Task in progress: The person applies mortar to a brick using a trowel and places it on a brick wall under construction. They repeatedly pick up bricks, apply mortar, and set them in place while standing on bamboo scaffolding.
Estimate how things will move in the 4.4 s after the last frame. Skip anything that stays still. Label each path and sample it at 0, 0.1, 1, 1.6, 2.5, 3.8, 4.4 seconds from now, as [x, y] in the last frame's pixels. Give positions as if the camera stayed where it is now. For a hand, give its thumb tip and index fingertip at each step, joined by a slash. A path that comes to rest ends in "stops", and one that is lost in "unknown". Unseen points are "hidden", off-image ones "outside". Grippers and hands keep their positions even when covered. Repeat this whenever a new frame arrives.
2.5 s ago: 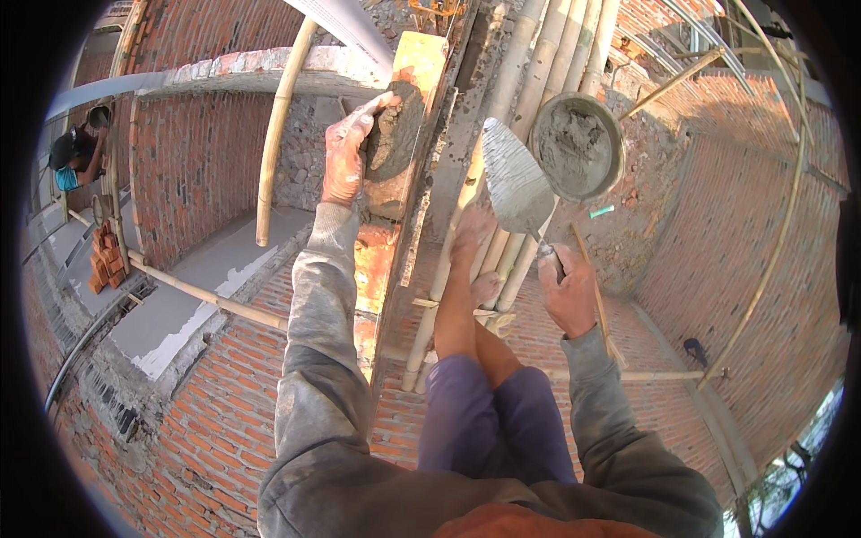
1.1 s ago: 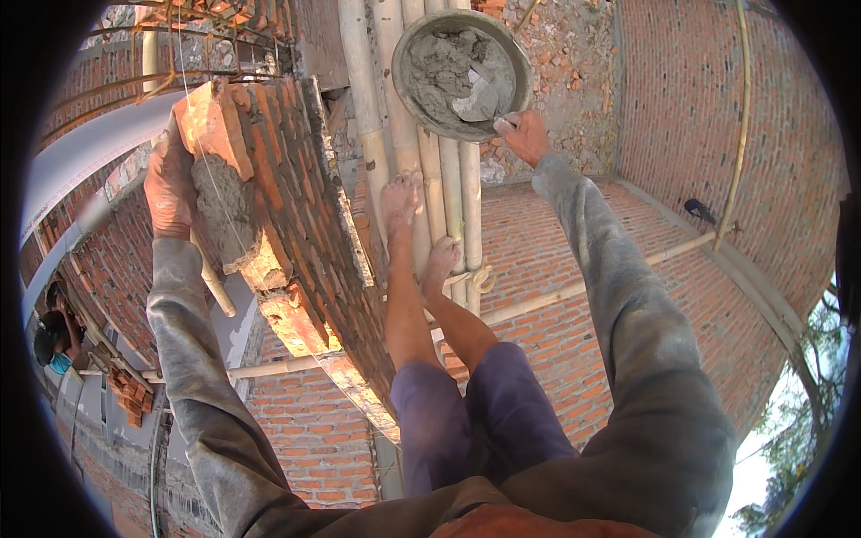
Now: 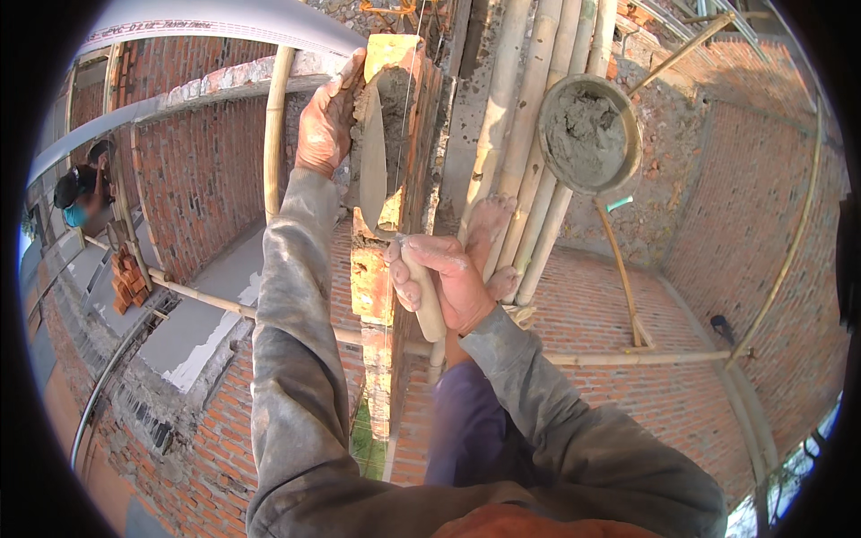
steel trowel with wooden handle: [379, 188] [401, 205] [502, 201] [354, 197] [411, 279] [584, 161] [584, 161]
left hand: [336, 78]/[364, 57] [338, 76]/[363, 59] [316, 129]/[337, 104] [301, 181]/[332, 154] [359, 184]/[346, 148] [571, 317]/[569, 294] [583, 324]/[571, 294]
right hand: [414, 239]/[389, 255] [446, 273]/[420, 287] [545, 295]/[544, 266] [399, 217]/[404, 215] [421, 314]/[414, 328] [455, 363]/[446, 367] [455, 355]/[443, 367]

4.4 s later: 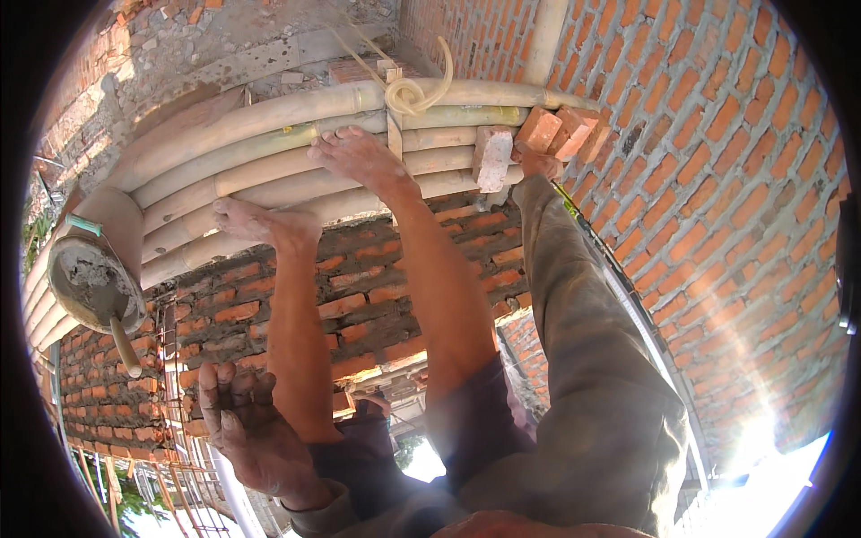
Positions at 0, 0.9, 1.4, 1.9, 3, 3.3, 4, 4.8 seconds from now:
steel trowel with wooden handle: [114, 323] [114, 323] [114, 323] [114, 323] [114, 323] [118, 299] [197, 394] [274, 436]
orange clay brick: [538, 132] [299, 533] [249, 446] [248, 435] [242, 433] [241, 431] [243, 438] [242, 441]
left hand: [221, 423]/[206, 363] outside/[266, 513] [244, 444]/[242, 445] [242, 439]/[235, 437] [236, 436]/[230, 437] [235, 435]/[231, 434] [235, 454]/[228, 427] [235, 457]/[226, 427]
right hand: [516, 146]/[536, 157] [349, 530]/[312, 502] [365, 368]/[359, 328] [370, 383]/[367, 352] [138, 345]/[110, 316] [134, 274]/[116, 258] [235, 384]/[239, 370] [323, 427]/[328, 425]

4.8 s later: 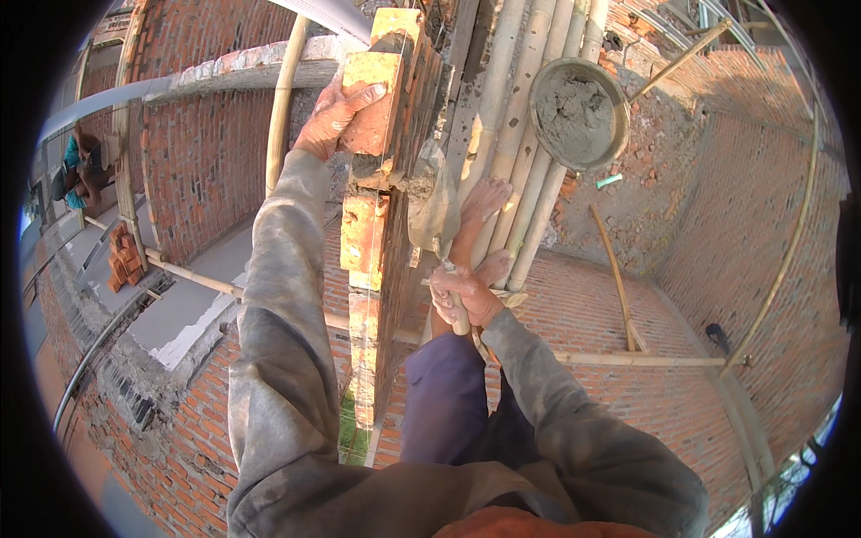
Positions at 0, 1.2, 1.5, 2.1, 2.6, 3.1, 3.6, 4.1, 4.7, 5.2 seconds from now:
steel trowel with wooden handle: [435, 215] [283, 44] [303, 63] [272, 176] [305, 146] [355, 83] [303, 130] [466, 171] [451, 172] [414, 166]
orange clay brick: [371, 102] [346, 233] [343, 242] [336, 253] [333, 244] [333, 244] [333, 244] [376, 106] [372, 100] [382, 97]
left hand: [382, 85]/[363, 64] [389, 149]/[344, 146] [420, 141]/[368, 131] [343, 246]/[324, 247] [413, 204]/[385, 204] [479, 233]/[466, 225] [360, 225]/[351, 216] [364, 90]/[337, 80] [351, 133]/[366, 129] [374, 131]/[367, 106]
right hand: [435, 278]/[446, 289] [351, 7]/[338, 6] [321, 32]/[317, 35] [288, 112]/[285, 110] [301, 100]/[306, 90] [333, 50]/[339, 50] [387, 123]/[414, 119] [488, 235]/[480, 248] [444, 230]/[440, 220] [445, 190]/[442, 198]

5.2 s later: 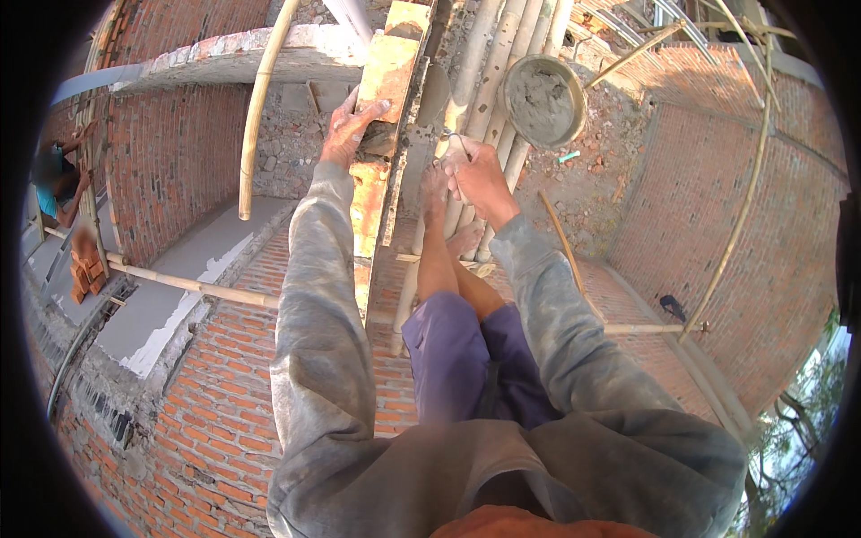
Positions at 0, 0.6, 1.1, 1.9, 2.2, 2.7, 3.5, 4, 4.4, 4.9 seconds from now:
steel trowel with wooden handle: [428, 132] [447, 136] [460, 134] [427, 130] [424, 130] [430, 135] [427, 81] [536, 240] [580, 327] [575, 308]
orange clay brick: [387, 78] [376, 78] [365, 78] [371, 79] [372, 81] [372, 82] [374, 83] [379, 86] stops
left hand: [387, 104]/[372, 86] [379, 104]/[376, 102] [371, 104]/[375, 99] [379, 105]/[379, 98] [378, 106]/[377, 99] [378, 107]/[370, 103] [379, 109]/[372, 95] [375, 112]/[348, 94] [348, 276]/[323, 263] [364, 111]/[341, 91]
right hand: [449, 154]/[445, 160] [438, 178]/[432, 185] [436, 165]/[426, 173] [423, 163]/[413, 179] [423, 165]/[414, 179] [435, 163]/[444, 163] [438, 126]/[439, 138] [439, 264]/[443, 264] [573, 355]/[574, 361] [575, 359]/[575, 364]

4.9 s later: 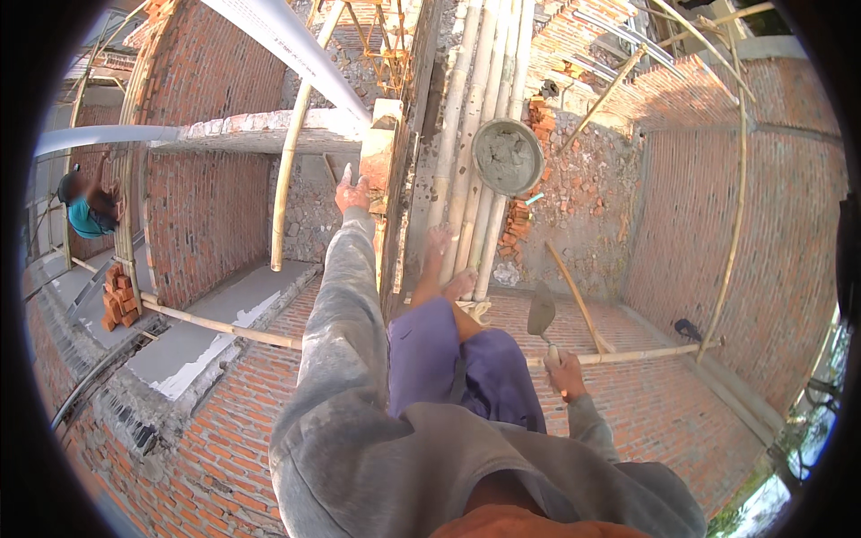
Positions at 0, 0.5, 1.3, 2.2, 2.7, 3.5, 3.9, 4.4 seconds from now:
steel trowel with wooden handle: [541, 317] [511, 288] [453, 236] [503, 204] [488, 134] [513, 155] [507, 155] [491, 157]
left hand: [365, 181]/[348, 167] [362, 172]/[358, 149] [364, 164]/[351, 147] [373, 196]/[378, 137] [379, 157]/[350, 134] [381, 163]/[365, 128] [384, 161]/[367, 125] [369, 152]/[350, 132]
right hand: [547, 360]/[549, 366] [522, 336]/[526, 336] [478, 281]/[483, 273] [503, 247]/[506, 244] [496, 174]/[499, 167] [513, 186]/[519, 184] [508, 186]/[514, 182] [501, 186]/[495, 182]

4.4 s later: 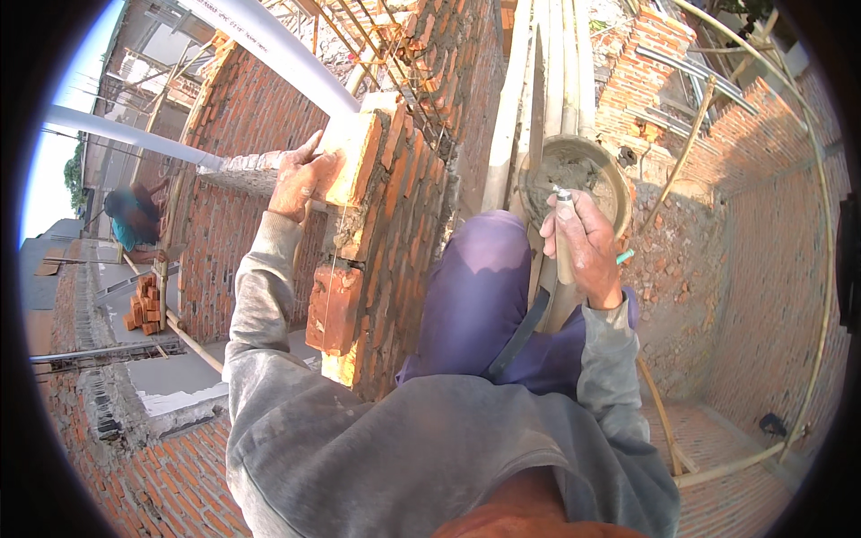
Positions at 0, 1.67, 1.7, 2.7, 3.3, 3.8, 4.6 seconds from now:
steel trowel with wooden handle: [538, 155] [408, 151] [405, 156] [610, 204] [422, 166] [395, 167] [350, 113]
left hand: [333, 155]/[323, 135] [336, 163]/[329, 145] [338, 158]/[330, 139] [305, 178]/[295, 162] [344, 139]/[354, 129] [349, 136]/[360, 128] [357, 135]/[365, 123]
right hand: [560, 210]/[550, 208] [406, 203]/[408, 226] [402, 206]/[404, 229] [644, 246]/[655, 241] [435, 223]/[428, 239] [403, 223]/[397, 238] [383, 173]/[381, 178]

